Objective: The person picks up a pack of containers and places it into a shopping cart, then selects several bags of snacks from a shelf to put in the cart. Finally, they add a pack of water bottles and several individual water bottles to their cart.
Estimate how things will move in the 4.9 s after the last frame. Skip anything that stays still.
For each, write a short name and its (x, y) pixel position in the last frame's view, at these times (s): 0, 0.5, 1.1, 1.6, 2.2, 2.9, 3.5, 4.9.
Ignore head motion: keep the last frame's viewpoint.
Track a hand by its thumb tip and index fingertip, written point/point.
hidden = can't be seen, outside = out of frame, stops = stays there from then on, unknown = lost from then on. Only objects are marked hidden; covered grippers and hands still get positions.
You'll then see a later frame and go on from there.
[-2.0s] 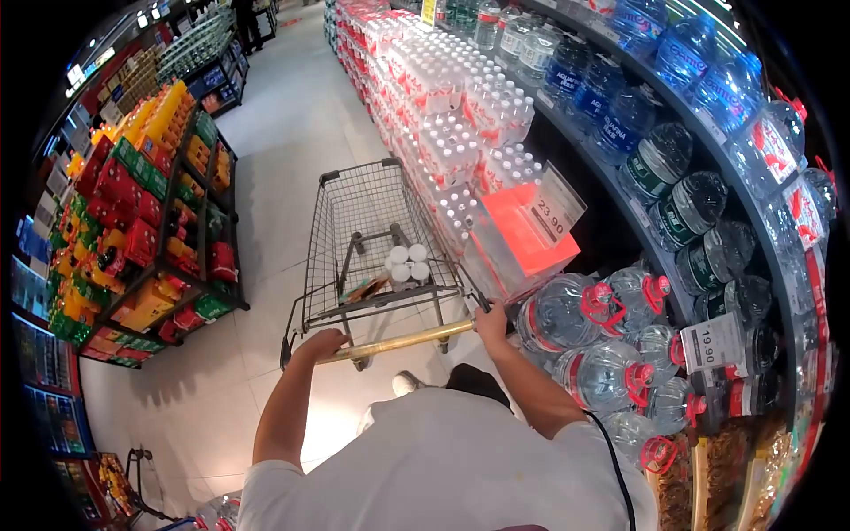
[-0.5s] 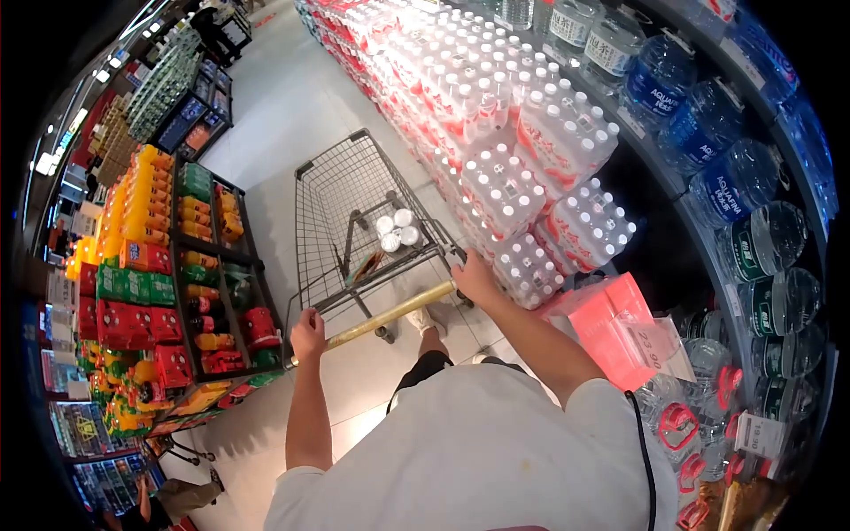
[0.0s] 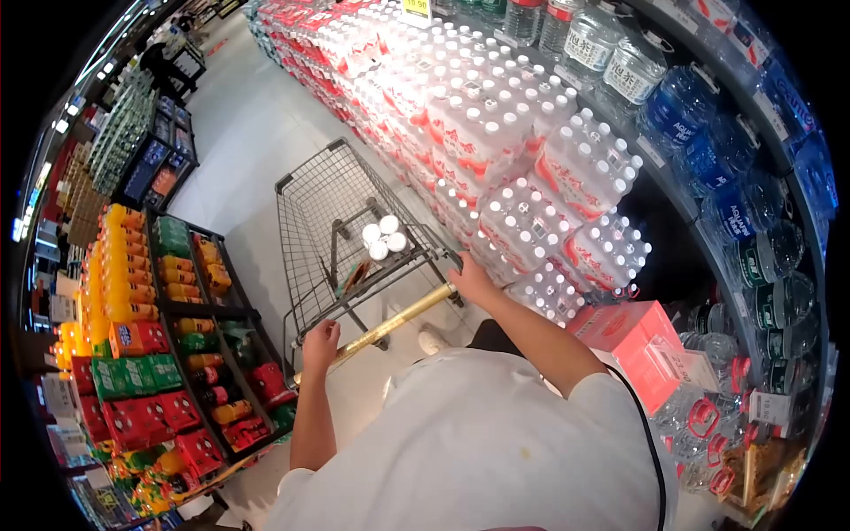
wire shopping cart: (351, 242) (339, 219) (341, 216) (343, 205) stops
left hand: (339, 326)/(337, 326) (341, 279)/(343, 295) (349, 274)/(348, 286) (355, 220)/(352, 218) (458, 84)/(440, 88) (465, 86)/(440, 89) (468, 84)/(438, 90) (418, 113)/(408, 128)
right hand: (450, 271)/(459, 257) (491, 212)/(485, 220) (508, 134)/(507, 141) (514, 129)/(512, 135) (515, 136)/(514, 141) (511, 138)/(513, 143) (507, 134)/(513, 142) (540, 134)/(532, 137)

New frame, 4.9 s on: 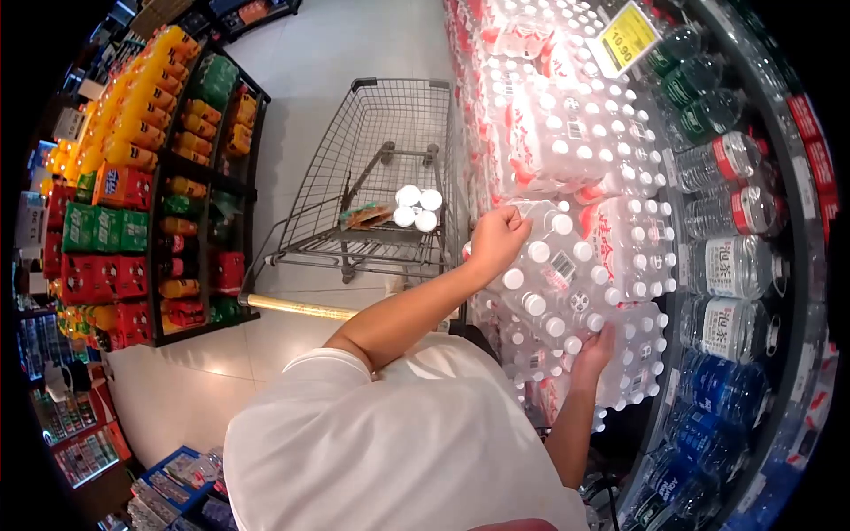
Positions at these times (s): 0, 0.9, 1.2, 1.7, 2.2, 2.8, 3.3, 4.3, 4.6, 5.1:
wire shopping cart: (375, 186) (375, 186) (375, 186) (375, 186) (375, 186) (375, 186) (404, 171) (397, 187) (388, 171) (373, 128)
shrink-wrapped pack of white-capped water bottles: (545, 272) (371, 147) (369, 170) (387, 152) (390, 148) (409, 167) (379, 101) stops
left hand: (529, 221)/(505, 233) (319, 148)/(323, 159) (345, 173)/(339, 186) (361, 142)/(347, 147) (367, 148)/(354, 155) (386, 167)/(369, 163) (353, 202)/(352, 188) (322, 248)/(321, 249) (316, 230)/(316, 227) (371, 192)/(374, 184)
right hand: (608, 323)/(600, 316) (401, 110)/(401, 124) (396, 139)/(397, 150) (413, 143)/(411, 150) (417, 120)/(416, 132) (420, 181)/(426, 184) (412, 263)/(420, 260) (460, 330)/(459, 317) (443, 307)/(443, 290) (466, 248)/(474, 236)

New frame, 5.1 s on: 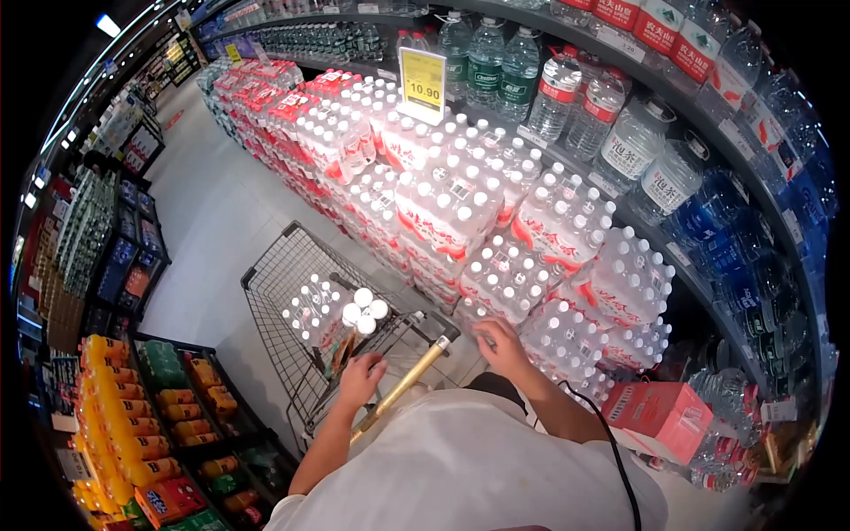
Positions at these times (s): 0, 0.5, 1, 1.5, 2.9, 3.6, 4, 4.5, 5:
wire shopping cart: (329, 319) (316, 299) (317, 289) (315, 291) (305, 305) (305, 305) (308, 302) (311, 301) (306, 292)
large water bottle with red cap and label: (555, 96) (555, 96) (557, 92) (556, 99) (435, 229) (347, 279) (279, 307) (313, 349) (313, 340)
left hand: (382, 365)/(377, 358) (385, 352)/(371, 348) (379, 345)/(366, 345) (373, 349)/(362, 350) (459, 229)/(385, 159) (309, 287)/(269, 254) (249, 305)/(234, 293) (299, 348)/(298, 336) (307, 356)/(305, 340)
right hand: (481, 340)/(478, 329) (597, 203)/(600, 195) (550, 90)/(584, 85) (541, 93)/(576, 88) (442, 203)/(433, 143) (333, 296)/(306, 244) (350, 308)/(333, 268) (369, 335)/(363, 301) (387, 307)/(381, 292)

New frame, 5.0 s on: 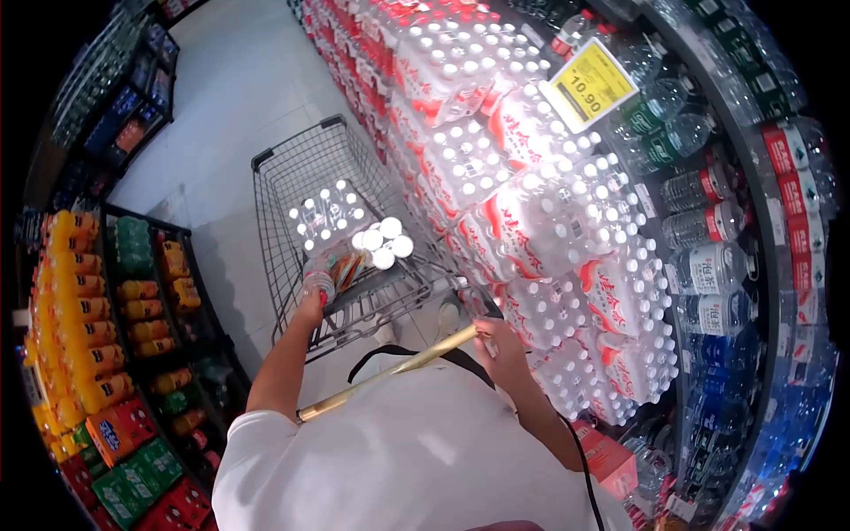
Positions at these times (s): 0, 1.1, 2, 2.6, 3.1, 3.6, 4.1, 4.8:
wire shopping cart: (343, 239) (386, 241) (352, 254) (333, 255) (305, 266) (298, 265) (336, 252) (372, 251)
large water bottle with red cap and label: (704, 224) (704, 222) (698, 229) (560, 241) (338, 248) (355, 276) stops
left hand: (317, 309)/(319, 289) (390, 306)/(380, 306) (384, 305)/(380, 304) (383, 306)/(379, 308) (374, 350)/(369, 341) (366, 356)/(363, 344) (365, 350)/(351, 348) (383, 355)/(367, 359)
right hand: (477, 342)/(478, 324) (729, 215)/(745, 228) (723, 223)/(730, 225) (624, 236)/(637, 219) (321, 258)/(326, 241) (377, 309)/(376, 301) (460, 366)/(448, 343) (491, 334)/(484, 330)

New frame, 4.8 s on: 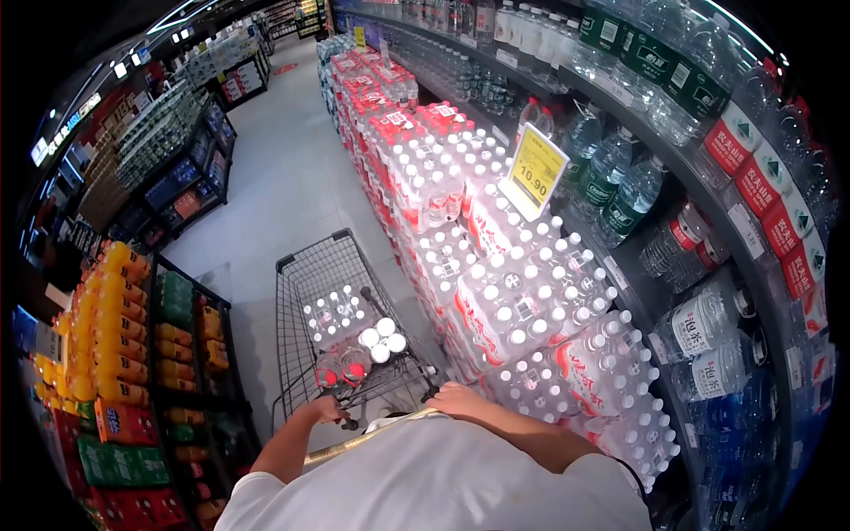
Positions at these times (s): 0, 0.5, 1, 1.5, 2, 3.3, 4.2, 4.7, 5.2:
wire shopping cart: (341, 329) (331, 314) (315, 282) (307, 251) (307, 225) (317, 175) (299, 167) (314, 171) (323, 170)
left hand: (350, 419)/(337, 421) (338, 406)/(326, 399) (322, 361)/(313, 358) (309, 316)/(303, 314) (300, 290)/(295, 286) (298, 228)/(289, 232) (292, 205)/(287, 210) (292, 209)/(289, 212) (295, 212)/(291, 212)
right hand: (439, 409)/(432, 405) (425, 403)/(425, 399) (409, 359)/(407, 352) (386, 307)/(386, 308) (367, 282)/(367, 285) (354, 214)/(353, 217) (344, 203)/(348, 200) (349, 159)/(349, 157) (479, 89)/(487, 75)

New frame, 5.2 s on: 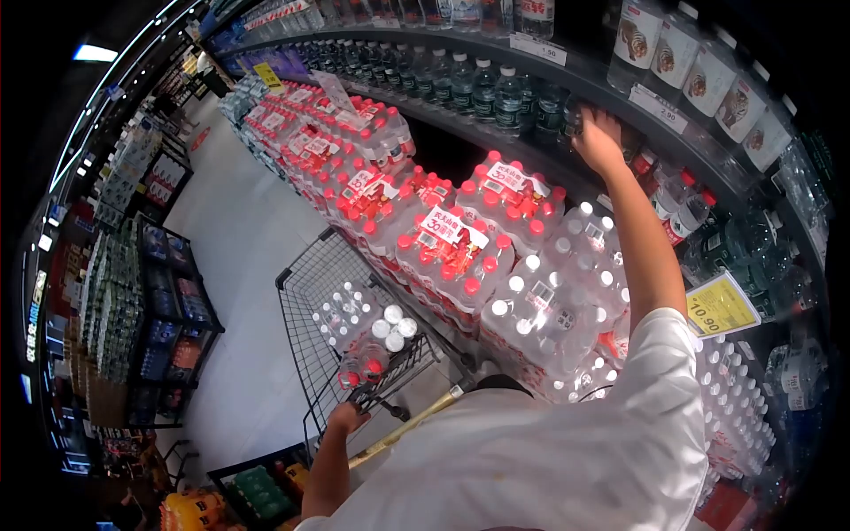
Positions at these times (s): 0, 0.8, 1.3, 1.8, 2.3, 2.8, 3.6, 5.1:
wire shopping cart: (352, 325) (359, 326) (356, 323) (357, 329) (356, 329) (355, 328) (349, 342) (349, 342)
small water bottle with green label: hidden hidden hidden hidden (596, 160) (508, 256) (298, 390) (336, 423)
small water bottle with green label: hidden hidden hidden hidden hidden (572, 272) (422, 428) (339, 371)
left hand: (367, 416)/(358, 412) (378, 415)/(368, 413) (379, 414)/(368, 411) (380, 415)/(369, 412) (378, 414)/(368, 409) (374, 415)/(370, 409) (307, 401)/(289, 379) (348, 428)/(327, 407)
right hand: (578, 138)/(583, 105) (641, 114)/(653, 103) (633, 116)/(642, 107) (615, 115)/(622, 106) (602, 153)/(613, 145) (528, 246)/(540, 218) (341, 467)/(312, 458) (376, 427)/(358, 427)

